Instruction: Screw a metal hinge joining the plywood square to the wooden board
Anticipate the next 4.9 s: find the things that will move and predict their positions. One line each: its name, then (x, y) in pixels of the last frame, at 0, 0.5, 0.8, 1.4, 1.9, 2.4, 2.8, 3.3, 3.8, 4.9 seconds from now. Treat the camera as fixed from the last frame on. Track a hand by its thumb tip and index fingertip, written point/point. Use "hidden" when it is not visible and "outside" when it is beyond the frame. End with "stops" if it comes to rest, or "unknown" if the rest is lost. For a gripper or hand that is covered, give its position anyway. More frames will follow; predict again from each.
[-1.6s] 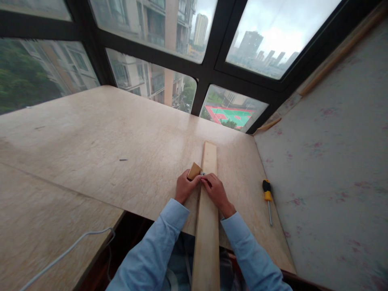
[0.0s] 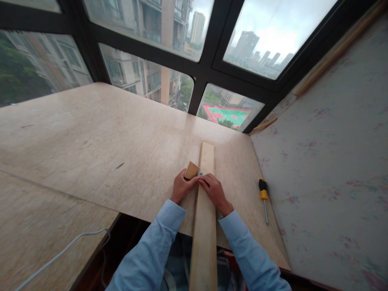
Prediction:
small plywood square: (191, 171) (191, 171) (191, 171) (191, 171) (191, 172) (191, 172) (187, 171) (186, 172) (185, 172) (182, 172)
left hand: (198, 177)/(193, 174) (197, 178)/(193, 175) (197, 179)/(193, 175) (197, 179)/(193, 175) (197, 179)/(193, 176) (193, 176)/(191, 176) (189, 175)/(188, 174) (186, 176)/(181, 167) (186, 176)/(179, 166) (198, 185)/(202, 173)

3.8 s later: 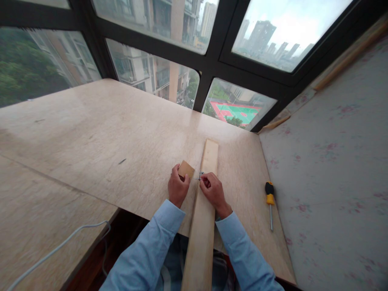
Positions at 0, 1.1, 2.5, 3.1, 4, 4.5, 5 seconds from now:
small plywood square: (186, 171) (182, 170) (147, 173) stops
metal screw: (197, 179) hidden hidden (208, 177) (179, 164) (126, 165) (126, 167)
left hand: (186, 174)/(180, 164) (198, 184)/(202, 173) (198, 180)/(203, 170) (196, 180)/(203, 171) (198, 182)/(203, 176) unknown
right hand: (202, 180)/(200, 180) (203, 178)/(199, 179) (203, 179)/(202, 181) (210, 177)/(209, 178) (182, 164)/(183, 164) (126, 166)/(125, 168) (161, 168)/(162, 169)

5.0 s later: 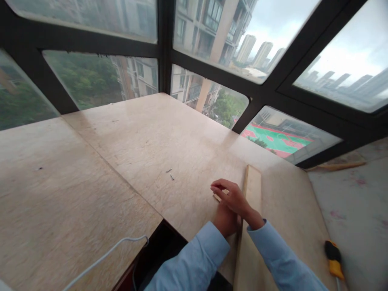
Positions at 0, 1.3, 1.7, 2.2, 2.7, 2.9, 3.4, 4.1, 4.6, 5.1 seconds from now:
yellow and black screwdriver: (335, 267) (333, 254) (325, 225) (298, 199) (308, 199) (309, 202) (276, 208) (259, 204) (255, 203) (258, 202)
right hand: (212, 188)/(211, 189) (341, 254)/(332, 245) (328, 222)/(318, 218) (299, 197)/(292, 195) (311, 200)/(302, 192) (313, 202)/(304, 193) (265, 207)/(267, 208) (250, 205)/(253, 208) (251, 203)/(251, 205) (252, 205)/(255, 207)

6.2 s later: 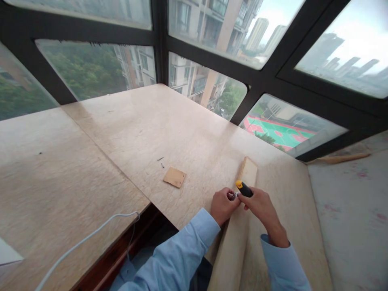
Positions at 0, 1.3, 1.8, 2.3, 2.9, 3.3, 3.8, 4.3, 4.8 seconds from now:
yellow and black screwdriver: (247, 192) (194, 164) (171, 155) (207, 168) (311, 213) (294, 213) (295, 214) (289, 212) (286, 209)
metal screw: hidden (183, 172) (163, 165) (163, 159) stops
right hand: (241, 194)/(242, 199) (187, 172)/(189, 170) (166, 165)/(168, 162) (192, 167)/(194, 162) (310, 196)/(318, 189) (294, 203)/(303, 196) (296, 210)/(310, 201) (285, 208)/(300, 201) (283, 207)/(296, 200)

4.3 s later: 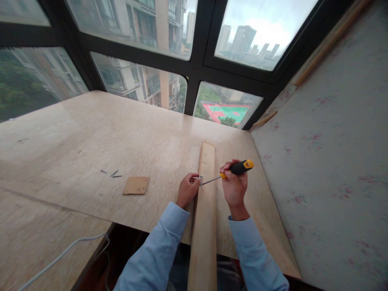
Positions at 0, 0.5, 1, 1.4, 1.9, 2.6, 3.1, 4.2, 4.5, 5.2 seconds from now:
yellow and black screwdriver: (229, 173) (228, 172) (230, 172) (229, 172) (230, 171) (221, 169) (220, 170) (220, 170) (220, 170) (220, 173)
right hand: (226, 171)/(234, 162) (225, 171)/(232, 162) (229, 170)/(236, 161) (227, 171)/(234, 162) (229, 168)/(236, 160) (215, 175)/(219, 166) (213, 175)/(217, 166) (216, 176)/(219, 165) (212, 179)/(216, 164) (214, 178)/(218, 167)

